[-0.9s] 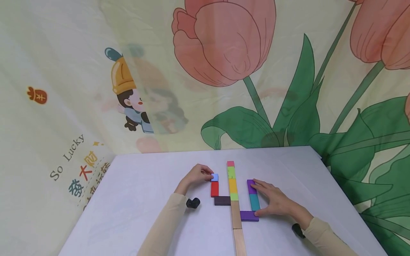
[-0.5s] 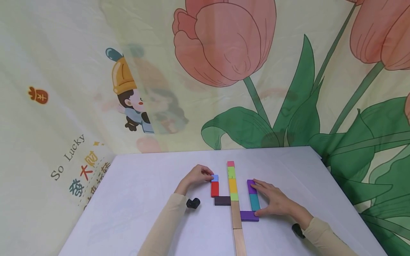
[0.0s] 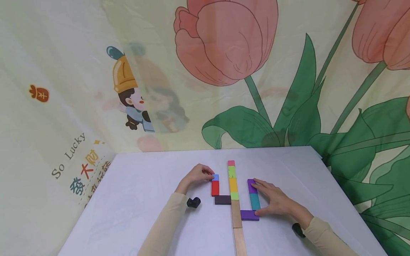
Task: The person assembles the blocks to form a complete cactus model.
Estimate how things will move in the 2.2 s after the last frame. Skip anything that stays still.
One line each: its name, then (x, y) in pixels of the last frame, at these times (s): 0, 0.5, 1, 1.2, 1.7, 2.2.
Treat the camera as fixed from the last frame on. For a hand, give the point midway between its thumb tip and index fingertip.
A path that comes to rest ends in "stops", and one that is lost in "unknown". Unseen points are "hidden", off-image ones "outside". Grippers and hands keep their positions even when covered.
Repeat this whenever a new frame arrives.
left hand: (213, 177) (213, 175) (212, 165) stops
right hand: (251, 199) (251, 199) (254, 190) (253, 193) unknown

